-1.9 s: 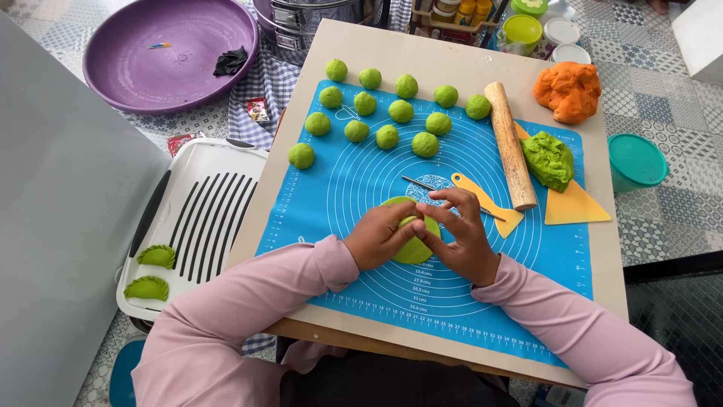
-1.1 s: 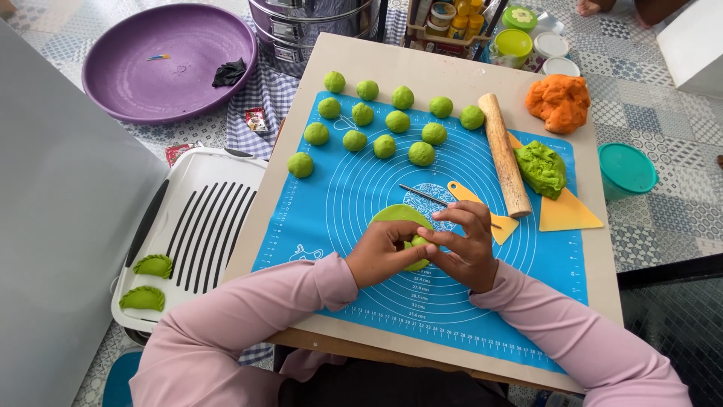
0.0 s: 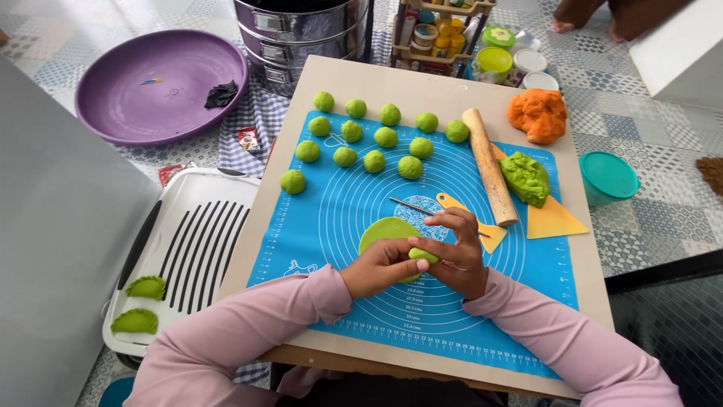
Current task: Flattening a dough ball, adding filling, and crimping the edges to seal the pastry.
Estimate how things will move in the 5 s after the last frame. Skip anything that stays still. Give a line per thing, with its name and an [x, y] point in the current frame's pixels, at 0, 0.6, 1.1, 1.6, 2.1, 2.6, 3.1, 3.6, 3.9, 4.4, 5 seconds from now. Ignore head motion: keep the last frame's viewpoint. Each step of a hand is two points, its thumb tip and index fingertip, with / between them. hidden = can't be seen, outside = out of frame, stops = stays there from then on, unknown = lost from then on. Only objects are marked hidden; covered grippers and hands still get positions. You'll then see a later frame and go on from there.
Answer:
small green filling lump: [423, 256] [414, 256] [418, 252] [419, 247] [419, 247] [417, 249] [412, 248] [417, 247] [407, 243] [396, 252] [396, 250]
left hand: [427, 263]/[430, 263] [423, 260]/[427, 259] [422, 261]/[424, 255] [419, 249]/[426, 248] [419, 253]/[424, 250] [424, 260]/[425, 250] [421, 261]/[427, 246] [416, 248]/[423, 246] [384, 217]/[387, 209] [383, 227]/[384, 220] [392, 229]/[388, 227]
right hand: [412, 261]/[411, 241] [403, 266]/[404, 247] [402, 274]/[403, 242] [407, 270]/[412, 236] [407, 254]/[414, 239] [410, 252]/[405, 234] [408, 257]/[403, 240] [409, 259]/[407, 233] [403, 253]/[401, 225] [394, 255]/[398, 241] [394, 255]/[399, 242]

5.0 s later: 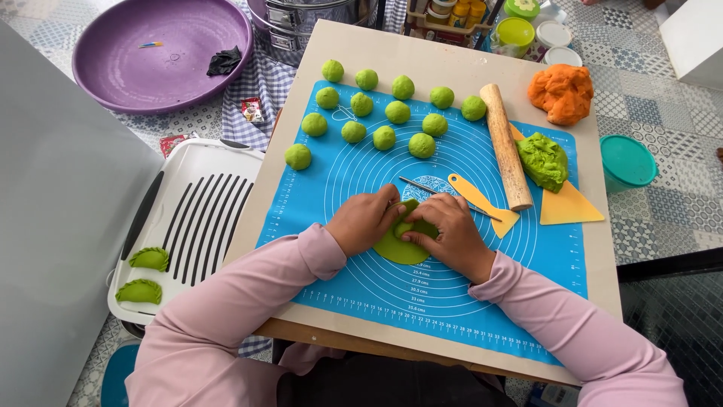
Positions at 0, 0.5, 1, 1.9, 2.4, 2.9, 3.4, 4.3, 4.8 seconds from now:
flat green dough wrapper: [402, 234] [408, 233] [423, 236] [418, 238] [405, 215] [412, 223] [421, 230] [422, 232] [430, 223]
small green filling lump: [404, 230] [409, 230] hidden hidden [408, 211] [414, 222] hidden hidden hidden
left hand: [401, 208]/[397, 206] [406, 236]/[409, 203] [424, 251]/[425, 219] [422, 221]/[432, 225] [406, 208]/[412, 199] [411, 221]/[420, 214] [430, 253]/[435, 243] [429, 241]/[439, 220] [425, 237]/[432, 207]
right hand: [402, 235]/[407, 222] [407, 237]/[420, 197] [419, 239]/[424, 225] [416, 227]/[423, 219] [414, 257]/[413, 236] [417, 256]/[412, 248] [432, 222]/[431, 220] [434, 223]/[432, 219] [440, 215]/[438, 213]

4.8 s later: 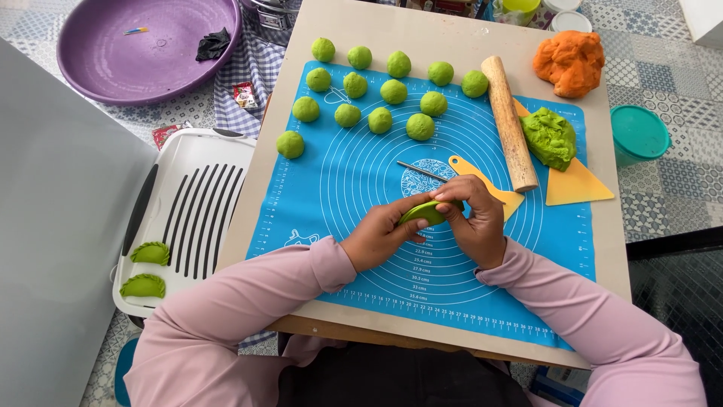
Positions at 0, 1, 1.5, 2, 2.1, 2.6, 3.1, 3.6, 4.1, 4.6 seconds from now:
flat green dough wrapper: [428, 213] [426, 222] [431, 220] [439, 216] [440, 214] [441, 219] [435, 215] [424, 233] [420, 219] [416, 217]
left hand: [424, 225]/[432, 193] [420, 211]/[435, 199] [421, 214]/[439, 197] [427, 219]/[443, 200] [423, 223]/[433, 196] [429, 237]/[434, 193] [439, 258]/[407, 159] [434, 246]/[444, 228] [427, 217]/[438, 201] [413, 201]/[429, 198]
right hand: [440, 203]/[438, 200] [433, 216]/[432, 211] [436, 203]/[431, 200] [435, 203]/[423, 186] [433, 203]/[422, 195] [453, 211]/[443, 201] [447, 222]/[438, 211] [420, 239]/[418, 216] [433, 207]/[433, 203] [438, 201]/[425, 188]

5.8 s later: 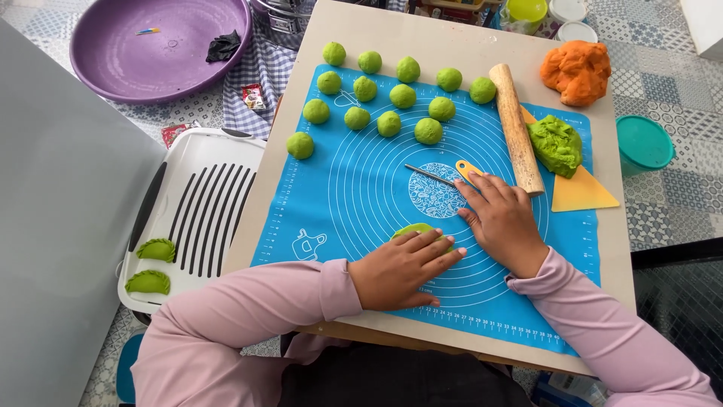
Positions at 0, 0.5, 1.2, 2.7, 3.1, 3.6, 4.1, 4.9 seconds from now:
flat green dough wrapper: [420, 237] [432, 246] [436, 252] [420, 239] [416, 239] [417, 238] [429, 247] [428, 249]
yellow plastic scraper with handle: [478, 181] [478, 181] [478, 181] [463, 187] [468, 187] [465, 193] [445, 199] hidden
left hand: [443, 300]/[463, 253] [440, 279]/[463, 233] [441, 278]/[473, 241] [444, 285]/[452, 263] [444, 285]/[462, 260] [444, 286]/[451, 260] [446, 254]/[441, 230] [437, 231]/[442, 229]
right hand: [459, 208]/[455, 182] [468, 200]/[465, 179] [483, 196]/[473, 180] [454, 206]/[454, 180] [456, 206]/[455, 176] [458, 201]/[451, 185] [461, 201]/[450, 188] [486, 189]/[468, 172]

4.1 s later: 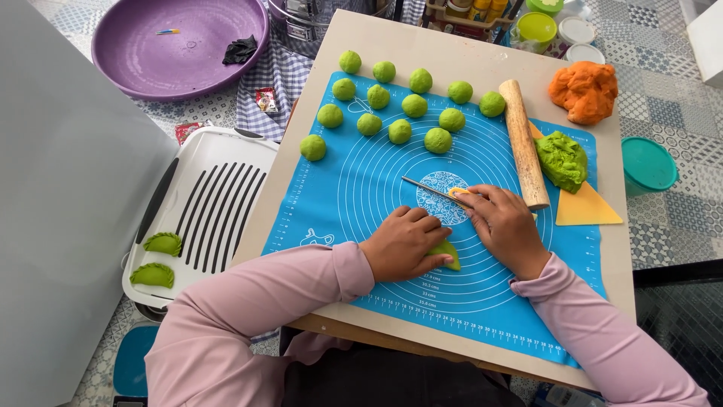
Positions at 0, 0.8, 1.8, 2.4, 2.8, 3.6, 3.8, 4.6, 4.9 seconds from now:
yellow plastic scraper with handle: [464, 197] hidden [471, 252] [472, 254] [469, 253] [469, 255] [468, 255] [488, 253] [484, 254]
left hand: [452, 259]/[447, 236] [444, 236]/[449, 234] [435, 241]/[435, 239] [428, 235]/[428, 234] [429, 238]/[434, 229] [432, 225]/[436, 216] [436, 250]/[441, 229] [422, 245]/[446, 229] [420, 251]/[449, 233]
right hand: [469, 208]/[458, 196] [494, 199]/[477, 180] [445, 248]/[444, 236] [452, 246]/[447, 237] [451, 248]/[444, 232] [446, 247]/[440, 234] [448, 249]/[442, 241] [489, 237]/[483, 223] [480, 237]/[476, 223]

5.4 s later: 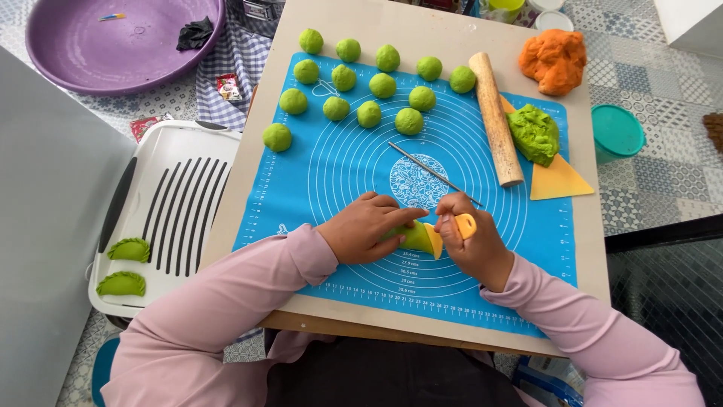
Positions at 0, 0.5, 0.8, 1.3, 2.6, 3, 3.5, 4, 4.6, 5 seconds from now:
yellow plastic scraper with handle: [451, 232] [449, 216] [456, 209] [444, 217] [432, 209] [426, 212] [410, 191] [415, 210] [412, 215] [406, 214]
left hand: [403, 236]/[425, 216] [409, 238]/[421, 213] [407, 232]/[420, 205] [400, 223]/[417, 200] [389, 208]/[410, 186] [390, 212]/[411, 188] [386, 211]/[408, 181] [390, 215]/[411, 181] [387, 214]/[392, 210] [388, 214]/[392, 210]
right hand: [444, 215]/[438, 210] [430, 211]/[433, 191] [431, 212]/[440, 196] [423, 224]/[427, 210] [418, 212]/[419, 204] [410, 213]/[413, 211] [401, 200]/[413, 199] [404, 213]/[409, 204] [399, 218]/[410, 209] [393, 219]/[401, 210]

